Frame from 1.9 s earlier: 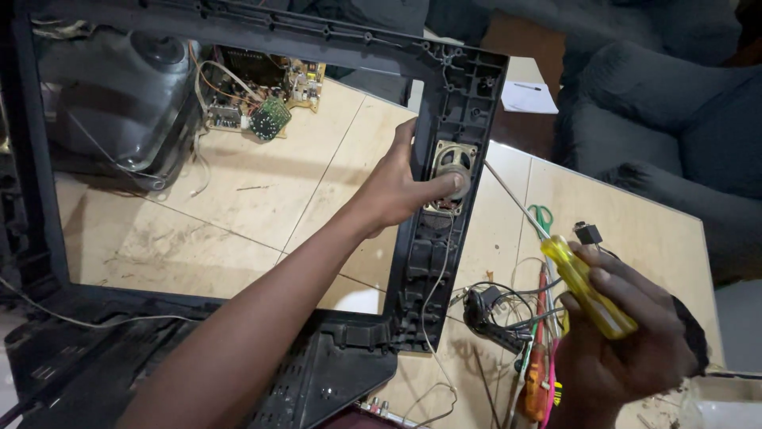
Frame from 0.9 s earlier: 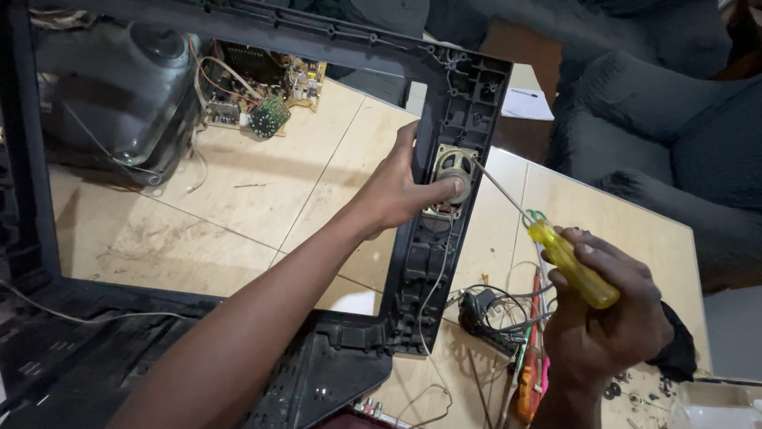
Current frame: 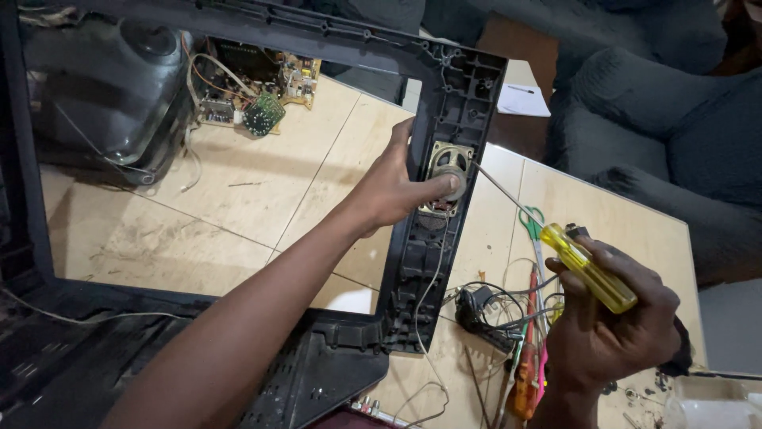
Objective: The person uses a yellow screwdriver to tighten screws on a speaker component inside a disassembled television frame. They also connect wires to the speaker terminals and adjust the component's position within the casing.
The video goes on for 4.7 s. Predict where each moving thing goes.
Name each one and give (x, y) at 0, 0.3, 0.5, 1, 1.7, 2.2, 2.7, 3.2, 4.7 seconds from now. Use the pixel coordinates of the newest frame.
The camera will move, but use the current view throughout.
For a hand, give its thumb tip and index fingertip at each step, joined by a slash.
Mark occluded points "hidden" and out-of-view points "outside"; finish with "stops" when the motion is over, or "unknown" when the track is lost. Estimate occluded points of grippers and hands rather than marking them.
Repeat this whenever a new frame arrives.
small oval speaker: (446, 179) (447, 179) (449, 180) (452, 183) (414, 182) (426, 186) (437, 169) (438, 167) (439, 180)
long yellow-handled screwdriver: (554, 236) (552, 231) (550, 229) (538, 213) (546, 372) (507, 392) (553, 290) (493, 160) (523, 168)
left hand: (454, 186)/(419, 117) (455, 186)/(423, 119) (455, 187)/(423, 119) (457, 190)/(429, 122) (426, 183)/(419, 167) (432, 183)/(422, 162) (448, 177)/(412, 107) (452, 176)/(416, 110) (451, 186)/(422, 122)
right hand: (571, 266)/(613, 256) (569, 265)/(611, 251) (562, 262)/(607, 247) (527, 245)/(589, 238) (550, 378)/(550, 366) (431, 390)/(432, 380) (510, 282)/(516, 282) (466, 146)/(471, 145) (471, 148)/(481, 153)

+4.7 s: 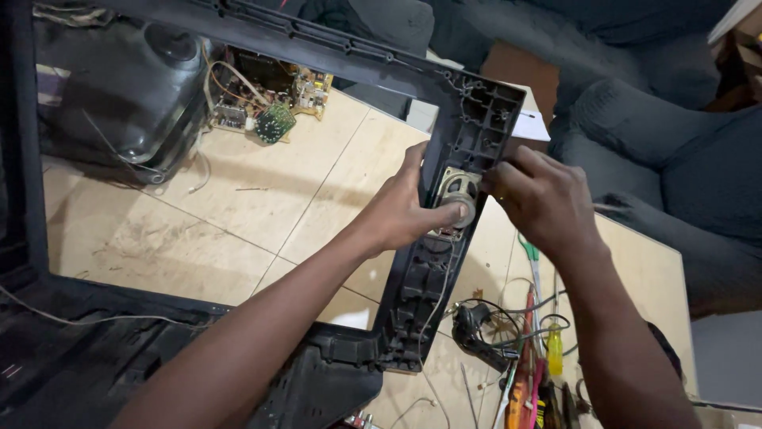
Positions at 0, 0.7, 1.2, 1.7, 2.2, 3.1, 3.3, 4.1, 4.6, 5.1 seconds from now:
long yellow-handled screwdriver: (536, 197) (550, 173) (558, 194) (567, 221) (556, 219) (552, 218) (553, 220) (557, 219) (561, 218) (548, 223)
left hand: (467, 211)/(439, 147) (458, 216)/(431, 147) (458, 212)/(430, 149) (454, 214)/(427, 145) stops
right hand: (486, 174)/(495, 180) (536, 186)/(536, 164) unknown

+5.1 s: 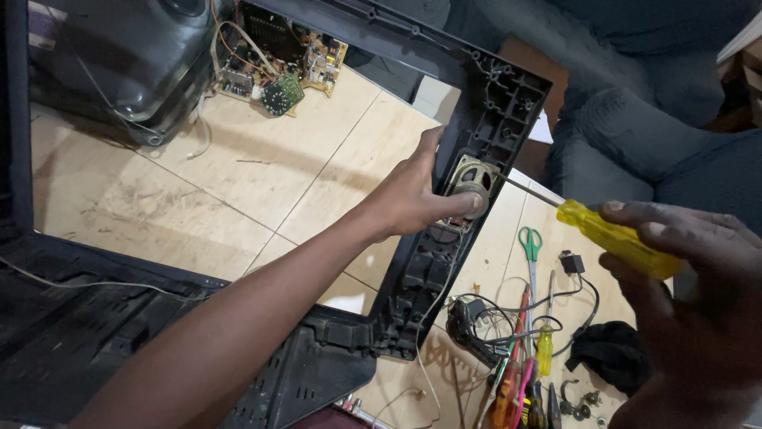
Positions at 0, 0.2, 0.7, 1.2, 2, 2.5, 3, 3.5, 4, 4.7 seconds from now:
black plastic television frame: (425, 273) (425, 271) (423, 268) (423, 266) (460, 222) stops
small oval speaker: (469, 193) (468, 191) (466, 189) (469, 188) (488, 147) stops
long yellow-handled screwdriver: (580, 217) (577, 225) (573, 222) (554, 234) (581, 220) (569, 223) (580, 212) (581, 214) (575, 223) (596, 206)
left hand: (479, 206)/(451, 127) (474, 202)/(448, 126) (472, 199)/(447, 127) (474, 201)/(452, 126) (493, 168)/(456, 83) (489, 170)/(452, 82) (486, 169)/(446, 82) (487, 172)/(447, 87) stops
right hand: (606, 255)/(663, 224) (578, 250)/(631, 247) (592, 273)/(614, 234) (575, 292)/(599, 265) (585, 261)/(636, 268) (584, 254)/(613, 276) (599, 228)/(617, 263) (574, 244)/(619, 223) (577, 258)/(614, 242) (614, 243)/(642, 247)

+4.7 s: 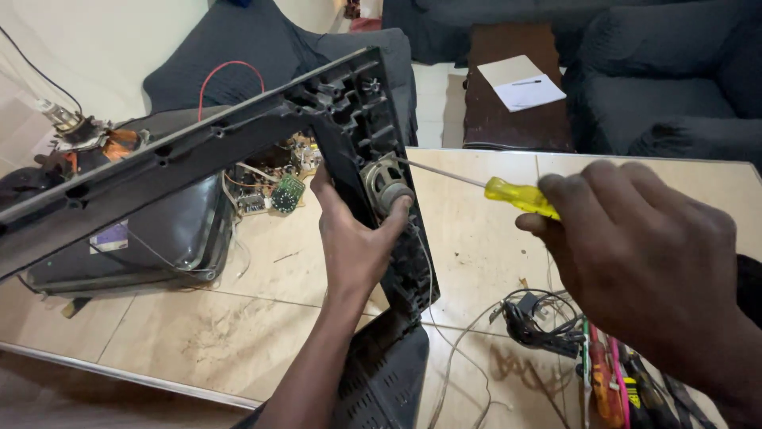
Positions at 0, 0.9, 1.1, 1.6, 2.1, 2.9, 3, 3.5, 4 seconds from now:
black plastic television frame: (406, 259) (400, 257) (403, 257) (403, 255) (402, 260) (400, 256) (402, 258) (403, 259) (410, 275)
long yellow-handled screwdriver: (498, 189) (490, 195) (485, 201) (482, 198) (487, 196) (474, 209) (468, 202) (473, 191) (539, 220)
left hand: (404, 206)/(332, 158) (398, 201)/(326, 157) (399, 200)/(329, 156) (397, 200)/(328, 156) (397, 201)/(325, 159) (392, 204)/(323, 158) (392, 203)/(324, 159) (393, 202)/(326, 164) (406, 220)/(328, 178)
right hand: (532, 214)/(562, 204) (515, 212)/(529, 196) (498, 235)/(515, 200) (487, 233)/(517, 192) (494, 211)/(509, 191) (480, 226)/(482, 190) (486, 225)/(474, 183) (470, 192)/(482, 185) (551, 225)/(547, 211)

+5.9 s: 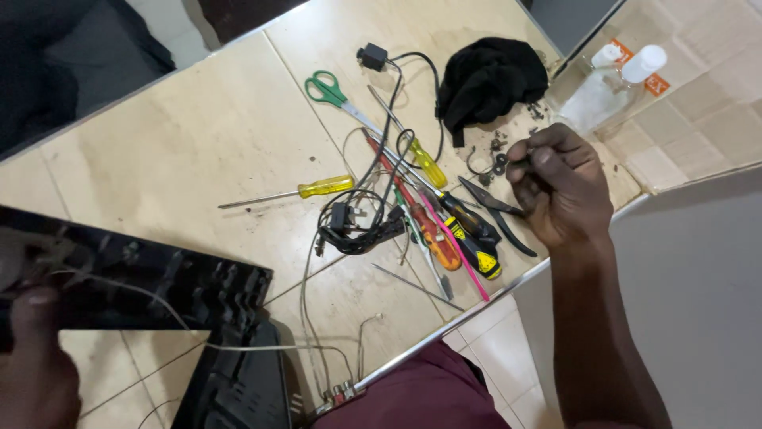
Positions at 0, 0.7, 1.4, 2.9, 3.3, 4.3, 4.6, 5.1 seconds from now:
black plastic television frame: (155, 284) (126, 291) (121, 306) (150, 286) (136, 293) (136, 293) (142, 290) (143, 288)
small oval speaker: (24, 262) outside (8, 217) (4, 218) outside outside (1, 225) outside
small dark screw: (516, 161) hidden hidden (115, 257) (113, 257) (62, 229) (64, 227) (77, 219)
left hand: (34, 300)/(55, 276) (41, 265)/outside outside outside outside (6, 235)/outside (12, 233)/outside (12, 237)/outside
right hand: (542, 151)/(540, 142) (263, 205)/(247, 192) (118, 293)/(109, 285) (139, 229)/(142, 228) (128, 241)/(133, 243) (68, 232)/(72, 225) (71, 219)/(74, 223) (86, 217)/(93, 215)

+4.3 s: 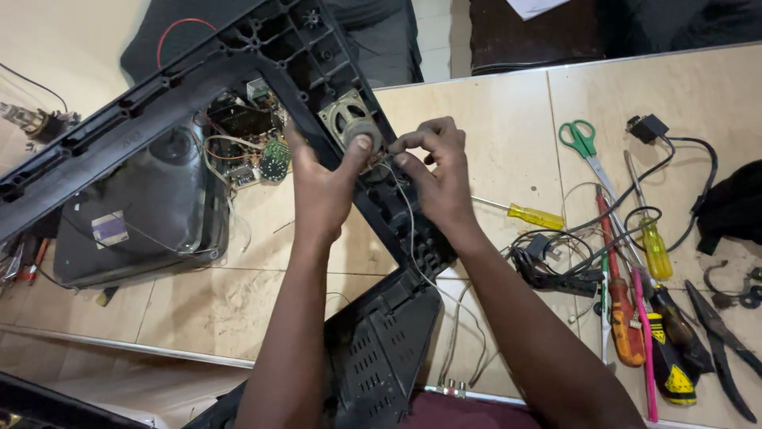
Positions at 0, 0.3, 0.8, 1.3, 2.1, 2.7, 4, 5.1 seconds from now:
left hand: (366, 141)/(307, 111) (364, 141)/(309, 108) (364, 143)/(313, 106) (364, 142)/(317, 112) (320, 121)/(302, 114) (341, 138)/(322, 111) (353, 135)/(336, 112) (357, 153)/(350, 132)
right hand: (391, 155)/(390, 152) (394, 148)/(394, 151) (399, 150)/(403, 151) (389, 151)/(396, 149) (382, 148)/(394, 150) (379, 157)/(385, 152) (391, 158)/(398, 152) (649, 264)/(676, 229)

